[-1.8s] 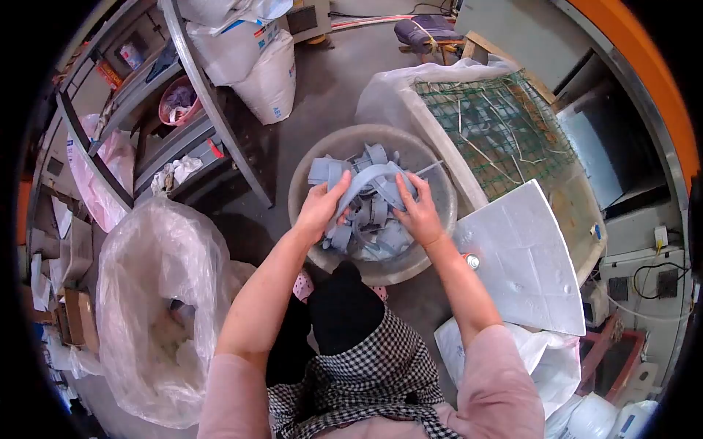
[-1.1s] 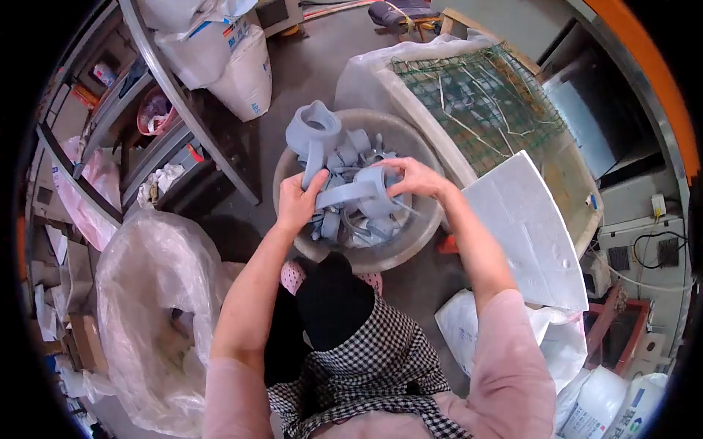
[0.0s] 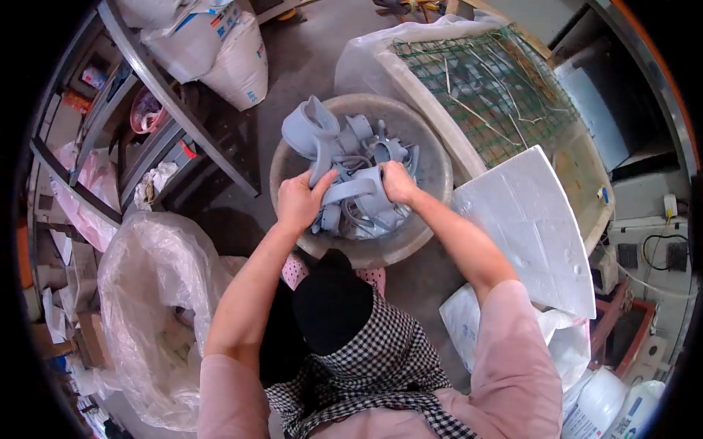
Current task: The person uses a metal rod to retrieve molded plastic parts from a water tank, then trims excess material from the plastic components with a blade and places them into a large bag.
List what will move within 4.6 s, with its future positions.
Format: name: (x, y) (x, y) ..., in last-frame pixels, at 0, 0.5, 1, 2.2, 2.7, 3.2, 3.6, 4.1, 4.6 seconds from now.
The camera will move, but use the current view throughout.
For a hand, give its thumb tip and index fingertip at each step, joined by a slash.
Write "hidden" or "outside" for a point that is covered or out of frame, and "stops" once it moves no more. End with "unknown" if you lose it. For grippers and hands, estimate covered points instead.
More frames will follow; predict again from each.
gray plastic kettle top with handle: (311, 130) (301, 120) (307, 123) (295, 124) (323, 141) (321, 135) (251, 137) (136, 227) (132, 252)
gray plastic kettle top with handle: (368, 190) (362, 183) (370, 186) (366, 176) (367, 196) (364, 190) (314, 152) (175, 203) (170, 223)
left hand: (334, 174)/(323, 175) (309, 163)/(306, 183) (322, 168)/(318, 179) (294, 160)/(301, 186) (333, 213)/(328, 186) (341, 202)/(330, 184) (288, 166)/(288, 174) (179, 236)/(178, 237) (176, 259)/(170, 262)
right hand: (377, 180)/(375, 175) (373, 182)/(360, 173) (375, 183)/(372, 176) (395, 157)/(379, 141) (378, 189)/(368, 178) (372, 182)/(365, 175) (356, 140)/(345, 138) (215, 165)/(213, 154) (187, 153)/(189, 148)

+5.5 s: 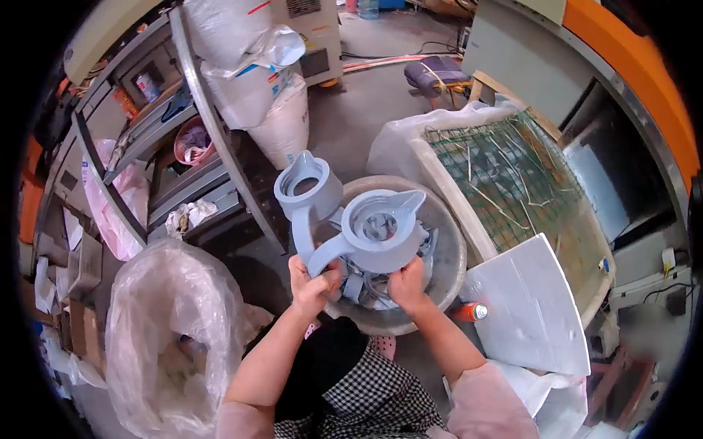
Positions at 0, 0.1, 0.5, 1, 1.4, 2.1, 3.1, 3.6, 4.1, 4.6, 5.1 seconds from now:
gray plastic kettle top with handle: (306, 194) (320, 191) (347, 194) (355, 203) (354, 204) (282, 227) hidden hidden hidden hidden hidden
gray plastic kettle top with handle: (376, 232) (386, 230) (400, 231) (398, 224) (398, 226) (333, 218) hidden hidden hidden hidden hidden
red-handled trimming blade: hidden hidden hidden hidden hidden (413, 281) (434, 270) (426, 267) (437, 240) hidden hidden
gray plastic kettle top with handle: hidden hidden hidden hidden hidden hidden (429, 247) (399, 241) (390, 236) (391, 242) (407, 253)
left hand: (331, 275)/(333, 271) (342, 271)/(342, 270) (361, 272)/(360, 272) (367, 265)/(367, 265) (365, 264)/(366, 264) (301, 242)/(298, 253) (331, 268)/(323, 246) (360, 250)/(358, 247) (341, 248)/(343, 261) (346, 258)/(346, 271) (362, 264)/(351, 276)
right hand: (390, 252)/(392, 245) (395, 257)/(397, 246) (391, 255)/(394, 242) (392, 255)/(391, 252) (398, 252)/(397, 251) (408, 289)/(416, 283) (439, 273)/(440, 261) (414, 262)/(429, 260) (429, 241)/(424, 247) (427, 251)/(418, 260) (412, 262)/(425, 229)

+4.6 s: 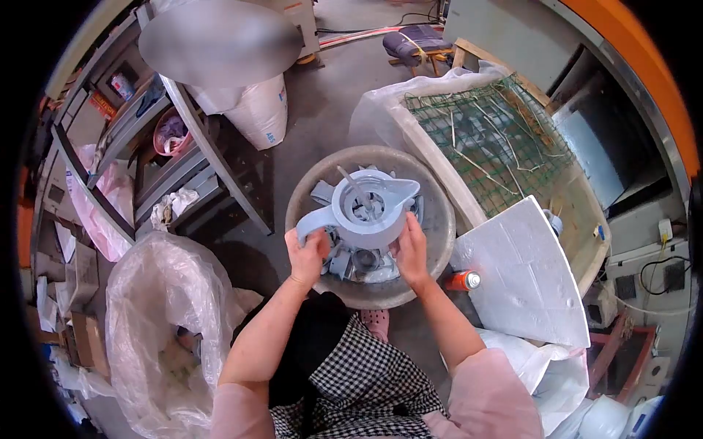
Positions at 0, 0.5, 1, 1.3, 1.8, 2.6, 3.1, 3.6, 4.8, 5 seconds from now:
red-handled trimming blade: hidden hidden hidden (393, 199) (397, 203) hidden hidden (389, 266) (393, 242) (393, 239)
gray plastic kettle top with handle: (366, 210) (383, 220) (383, 219) (382, 226) (384, 227) (290, 223) hidden hidden hidden hidden
gray plastic kettle top with handle: hidden hidden hidden hidden hidden hidden (377, 234) (383, 223) (303, 215) (304, 191)
left hand: (320, 230)/(322, 243) (337, 235)/(325, 248) (354, 242)/(345, 224) (371, 255)/(381, 236) (374, 257)/(380, 238) (266, 242)/(260, 246) (168, 328)/(157, 326) (352, 236)/(347, 223) (280, 188)/(304, 200) (302, 191)/(304, 202)
right hand: (405, 217)/(397, 227) (388, 229)/(401, 194) (401, 214)/(400, 196) (398, 210)/(394, 196) (397, 211)/(397, 203) (390, 215)/(393, 222) (379, 243)/(388, 236) (397, 247)/(402, 245) (398, 241)/(397, 232) (391, 236)/(398, 225)

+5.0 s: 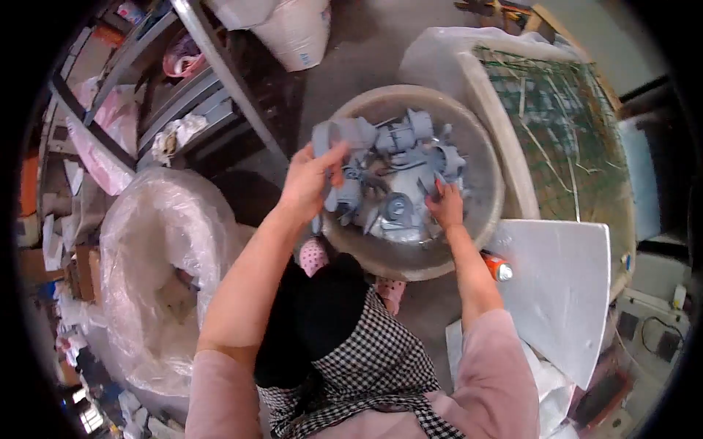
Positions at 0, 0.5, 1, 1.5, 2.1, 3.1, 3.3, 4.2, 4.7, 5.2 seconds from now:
red-handled trimming blade: (432, 203) (464, 197) (462, 185) (468, 160) (505, 170) (449, 194) (442, 238) (446, 179) (456, 174) (484, 166)
gray plastic kettle top with handle: (342, 138) (371, 167) (362, 159) (389, 152) (387, 149) hidden hidden hidden hidden hidden
gray plastic kettle top with handle: (435, 187) (430, 166) (419, 162) (434, 201) (431, 190) hidden hidden hidden hidden hidden
gray plastic kettle top with handle: hidden hidden hidden hidden hidden (446, 159) (420, 177) (414, 215) (374, 155) (337, 129)
left hand: (339, 138)/(339, 151) (375, 166)/(386, 168) (398, 210)/(385, 177) (391, 230)/(394, 181) (396, 210)/(394, 172) (210, 223)/(190, 203) (355, 179)/(347, 123) (390, 193)/(369, 202) (341, 161)/(332, 165) (328, 139)/(327, 144)
right hand: (431, 198)/(441, 189) (470, 155)/(443, 154) (464, 154)/(441, 156) (439, 200)/(453, 172) (472, 176)/(482, 171) (456, 186)/(465, 185) (443, 218)/(461, 221) (424, 205)/(438, 188) (451, 185)/(458, 182) (451, 175)/(455, 175)

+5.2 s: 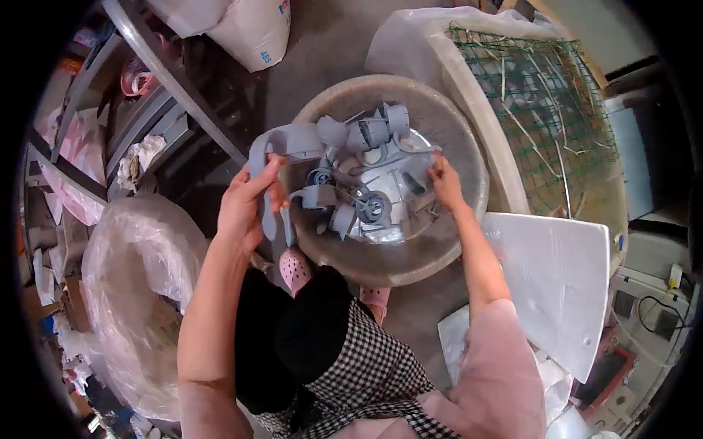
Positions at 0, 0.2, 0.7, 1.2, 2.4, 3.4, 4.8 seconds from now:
red-handled trimming blade: (467, 162) (486, 159) (466, 156) (450, 154) (380, 173) (425, 181) (473, 94)
gray plastic kettle top with handle: (288, 146) (299, 147) (332, 210) (194, 199) hidden hidden hidden
gray plastic kettle top with handle: (412, 168) (431, 184) (418, 183) (261, 196) hidden hidden hidden
gray plastic kettle top with handle: hidden hidden hidden hidden (360, 182) (404, 216) (345, 118)
left hand: (277, 160)/(279, 164) (313, 177)/(315, 172) (333, 198)/(373, 200) (195, 228)/(201, 249) (345, 172)/(355, 182) (364, 219)/(360, 203) (388, 200)/(383, 185)
right hand: (431, 172)/(435, 171) (460, 168)/(471, 176) (443, 150)/(424, 147) (427, 166)/(427, 157) (373, 188)/(358, 189) (415, 209)/(418, 188) (460, 102)/(466, 125)

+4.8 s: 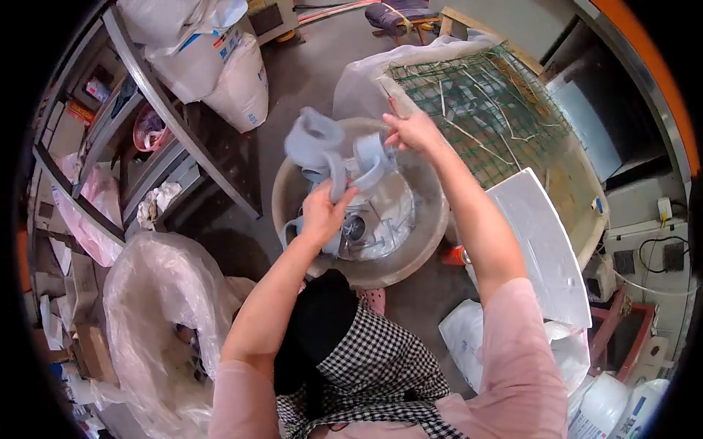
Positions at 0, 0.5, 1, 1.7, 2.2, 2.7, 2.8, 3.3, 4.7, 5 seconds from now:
red-handled trimming blade: (393, 109) (417, 142) (399, 161) (417, 138) (403, 138) (389, 137) (412, 138) (410, 183) (417, 182) (405, 187)
gray plastic kettle top with handle: (315, 142) (310, 156) (314, 164) (286, 185) hidden hidden hidden hidden hidden hidden
gray plastic kettle top with handle: (373, 160) (388, 177) (387, 197) (298, 207) hidden hidden hidden hidden hidden hidden
gray plastic kettle top with handle: hidden hidden hidden hidden (313, 169) (367, 158) (377, 154) (384, 152) (377, 186) (368, 199)
left hand: (351, 189)/(347, 183) (322, 182)/(328, 201) (340, 191)/(338, 208) (223, 218)/(235, 232) (171, 364)/(179, 372) (281, 197)/(279, 193) (333, 193)/(324, 186) (334, 183)/(356, 195) (311, 178)/(377, 211) (336, 192)/(380, 227)
right hand: (385, 116)/(395, 131) (401, 166)/(396, 169) (397, 191)/(397, 187) (393, 153)/(394, 158) (316, 175)/(330, 158) (376, 142)/(370, 136) (386, 142)/(382, 133) (414, 162)/(410, 151) (407, 162)/(398, 171) (390, 178)/(387, 181)

